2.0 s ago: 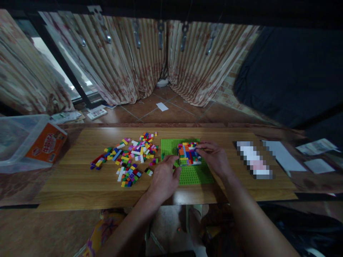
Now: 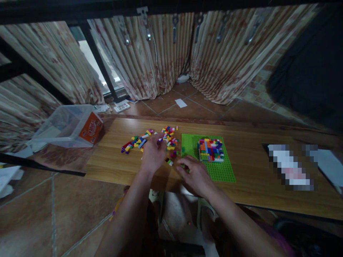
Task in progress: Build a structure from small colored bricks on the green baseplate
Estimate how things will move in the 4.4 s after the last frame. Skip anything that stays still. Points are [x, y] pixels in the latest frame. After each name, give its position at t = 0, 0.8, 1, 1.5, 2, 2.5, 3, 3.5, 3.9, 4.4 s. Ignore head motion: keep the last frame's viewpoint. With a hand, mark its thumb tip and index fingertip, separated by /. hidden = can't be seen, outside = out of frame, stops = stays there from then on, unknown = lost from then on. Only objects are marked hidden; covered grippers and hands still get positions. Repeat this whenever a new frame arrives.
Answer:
small white brick: [171, 163] [179, 152] [180, 150] [187, 153] [183, 154] [181, 151] [184, 151] [184, 152] [184, 151] [189, 147]
lime green brick: [169, 161] [176, 153] [178, 150] [184, 152] [175, 151] hidden hidden hidden hidden hidden
left hand: [165, 141]/[165, 135] [177, 151]/[180, 152] [182, 153]/[184, 154] [188, 155]/[187, 154] [175, 153]/[179, 151] [182, 152]/[186, 156] [185, 152]/[189, 154] [185, 153]/[188, 157] [186, 153]/[187, 160] [192, 149]/[193, 152]
right hand: [178, 167]/[175, 167] [177, 155]/[176, 153] [181, 152]/[180, 149] [188, 151]/[187, 150] [184, 153]/[181, 153] [183, 151]/[179, 150] [189, 148]/[186, 145] [188, 150]/[186, 146] [187, 150]/[187, 146] [193, 147]/[190, 147]

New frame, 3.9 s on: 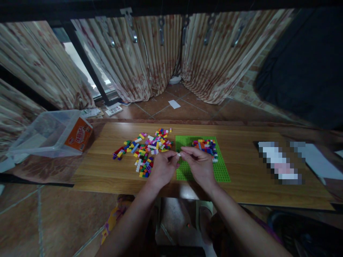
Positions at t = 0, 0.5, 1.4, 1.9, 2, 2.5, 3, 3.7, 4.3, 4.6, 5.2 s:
small white brick: [178, 154] [183, 149] [209, 146] hidden hidden hidden hidden hidden hidden hidden hidden
left hand: [180, 156]/[182, 162] [186, 151]/[188, 154] [212, 162]/[211, 148] [217, 161]/[213, 147] [217, 161]/[212, 147] [216, 162]/[215, 151] [217, 162]/[215, 150] [164, 130]/[164, 130] [159, 133]/[158, 131] [162, 135]/[161, 132] [171, 136]/[170, 133]
right hand: [181, 153]/[181, 149] [187, 149]/[184, 150] [213, 145]/[210, 146] [217, 141]/[216, 143] [221, 138]/[220, 142] [210, 141]/[212, 143] [212, 140]/[211, 143] [205, 141]/[200, 145] [179, 156]/[175, 150] [176, 154]/[175, 152] [184, 148]/[178, 146]

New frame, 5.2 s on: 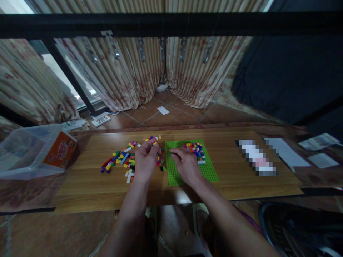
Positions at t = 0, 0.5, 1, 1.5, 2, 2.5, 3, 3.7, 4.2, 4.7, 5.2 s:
dark green brick: [171, 152] [197, 147] [193, 148] [193, 148] hidden hidden hidden hidden hidden hidden hidden
white rectangular brick: hidden hidden hidden hidden hidden hidden hidden hidden hidden [151, 153] [165, 153]
left hand: [160, 144]/[158, 141] [165, 146]/[164, 142] [170, 148]/[168, 144] [170, 149]/[169, 145] [169, 149]/[168, 145] [168, 149]/[169, 145] [159, 147]/[158, 143] [138, 145]/[138, 140] [141, 146]/[141, 142] [153, 152]/[155, 157] [165, 152]/[165, 157]
right hand: [174, 154]/[167, 152] [200, 147]/[197, 146] [196, 149]/[193, 149] [195, 149]/[194, 149] [201, 145]/[200, 141] [200, 143]/[199, 145] [200, 142]/[202, 142] [163, 166]/[161, 163] [154, 156]/[149, 155] [155, 153]/[150, 154] [166, 155]/[163, 154]

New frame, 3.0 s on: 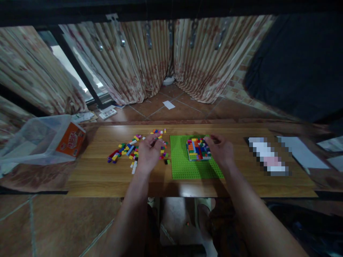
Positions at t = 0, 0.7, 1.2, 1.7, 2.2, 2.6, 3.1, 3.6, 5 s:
white rectangular brick: hidden hidden hidden [156, 146] [170, 146] [176, 145] [178, 145] [184, 141] [199, 143]
left hand: [164, 140]/[163, 137] [143, 137]/[143, 133] [146, 138]/[146, 135] [158, 145]/[159, 150] [170, 145]/[170, 151] [176, 144]/[175, 150] [179, 145]/[178, 149] [184, 143]/[185, 144] [187, 149]/[189, 150]
right hand: [206, 137]/[208, 137] [167, 160]/[165, 156] [158, 149]/[154, 148] [159, 146]/[155, 147] [171, 148]/[167, 147] [176, 147]/[172, 148] [178, 147]/[174, 144] [189, 141]/[186, 139] [201, 143]/[200, 143]

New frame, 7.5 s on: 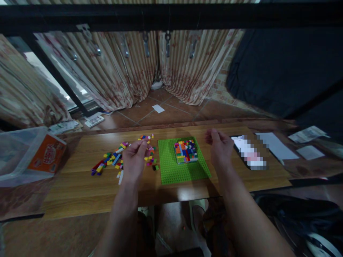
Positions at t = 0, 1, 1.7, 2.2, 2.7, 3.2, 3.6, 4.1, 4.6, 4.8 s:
lime green brick: [154, 168] [152, 170] [154, 158] [158, 154] [180, 142] [193, 140] [185, 140] [172, 150] [199, 137] [198, 140]
small black brick: [157, 167] [154, 169] [151, 157] [156, 154] [178, 142] [191, 140] [183, 140] [170, 150] stops
left hand: [148, 142]/[149, 141] [107, 145]/[112, 143] [155, 160]/[156, 158] [160, 158]/[160, 158] [164, 157]/[165, 157] [168, 157]/[169, 158] [169, 157]/[171, 157] [176, 154]/[176, 156] [174, 152]/[174, 155] [173, 151]/[175, 156]
right hand: [214, 129]/[207, 133] [156, 171]/[153, 170] [156, 161]/[154, 156] [160, 156]/[158, 153] [184, 143]/[179, 141] [194, 141]/[190, 139] [187, 142]/[184, 140] [174, 151]/[173, 148] [199, 138]/[199, 136] [199, 140]/[197, 139]

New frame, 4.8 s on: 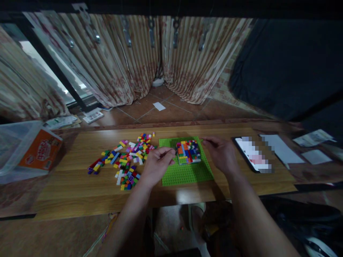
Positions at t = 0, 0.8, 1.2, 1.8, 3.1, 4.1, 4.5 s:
lime green brick: [203, 141] [191, 143] [192, 142] [192, 141] hidden hidden hidden
small black brick: [175, 150] [176, 150] [177, 149] [177, 150] [188, 143] hidden hidden
left hand: [176, 151]/[177, 157] [176, 153]/[175, 152] [177, 152]/[176, 151] [178, 152]/[177, 151] [187, 146]/[188, 144] [186, 152]/[188, 145] [179, 150]/[179, 142]
right hand: [203, 141]/[201, 139] [195, 143]/[189, 144] [196, 143]/[192, 142] [193, 141]/[192, 140] [191, 140]/[190, 139] [189, 141]/[189, 140] [210, 130]/[207, 135]

